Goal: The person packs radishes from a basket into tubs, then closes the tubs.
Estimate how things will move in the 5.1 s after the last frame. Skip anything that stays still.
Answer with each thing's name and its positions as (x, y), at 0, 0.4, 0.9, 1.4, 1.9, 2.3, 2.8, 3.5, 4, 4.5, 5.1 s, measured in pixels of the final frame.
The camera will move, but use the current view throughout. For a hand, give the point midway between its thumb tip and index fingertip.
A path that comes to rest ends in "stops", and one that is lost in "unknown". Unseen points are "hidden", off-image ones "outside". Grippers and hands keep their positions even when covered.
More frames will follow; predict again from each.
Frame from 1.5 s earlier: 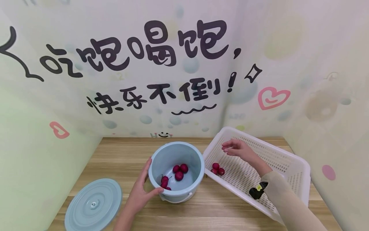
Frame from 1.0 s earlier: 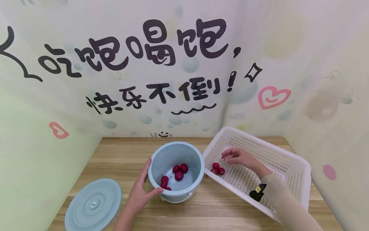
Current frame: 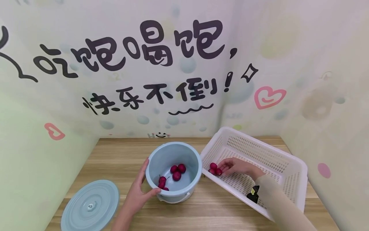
small red radish: (219, 172) (219, 172) (220, 173) (220, 171) (220, 166) (218, 162) (218, 158) (211, 155) (207, 155) (201, 157) (198, 159)
right hand: (219, 171) (220, 172) (220, 172) (219, 170) (219, 165) (218, 162) (217, 157) (211, 154) (206, 154) (201, 155) (198, 157)

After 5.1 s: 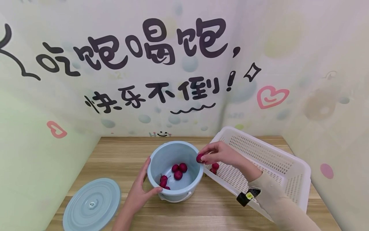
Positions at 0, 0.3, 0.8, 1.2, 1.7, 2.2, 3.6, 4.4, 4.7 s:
right hand: (199, 157) (198, 157) (197, 158) (196, 159) (198, 158) (201, 156) (210, 152) (215, 150) (216, 151)

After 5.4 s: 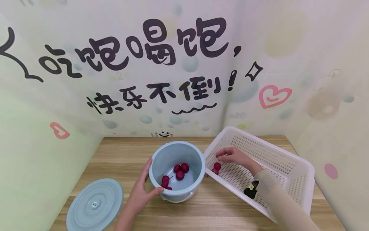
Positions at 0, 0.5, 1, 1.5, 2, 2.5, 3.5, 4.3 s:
small red radish: (217, 166) (217, 165) (217, 166) (218, 166) (219, 166) (222, 163) (214, 157) (207, 158)
right hand: (217, 157) (217, 164) (217, 165) (217, 165) (217, 166) (221, 162) (213, 156) (206, 157)

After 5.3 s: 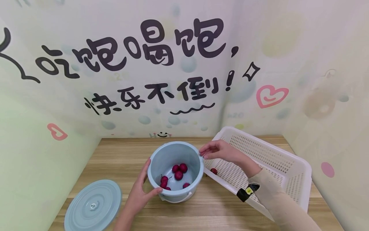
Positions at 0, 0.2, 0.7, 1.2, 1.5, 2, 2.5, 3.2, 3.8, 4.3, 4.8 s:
right hand: (201, 155) (203, 155) (208, 153) (212, 152) (215, 153) (217, 158) (215, 167) (215, 175) (215, 174) (216, 170) (216, 165)

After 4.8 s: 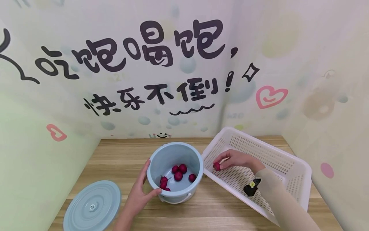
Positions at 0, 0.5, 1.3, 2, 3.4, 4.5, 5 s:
small red radish: (217, 166) (214, 161) (203, 159) (199, 160) hidden hidden hidden
light blue round tub lid: (92, 207) (92, 207) (92, 207) (92, 207) (92, 207) (97, 205) (105, 203)
right hand: (216, 166) (213, 161) (202, 158) (198, 159) (140, 179) (127, 204) (128, 201)

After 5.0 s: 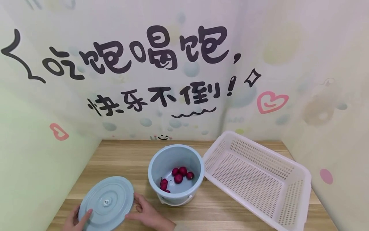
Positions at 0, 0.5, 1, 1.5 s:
light blue round tub lid: (106, 203) (99, 194) (122, 172) (172, 166)
right hand: (129, 202) (125, 197) (153, 179) (199, 167)

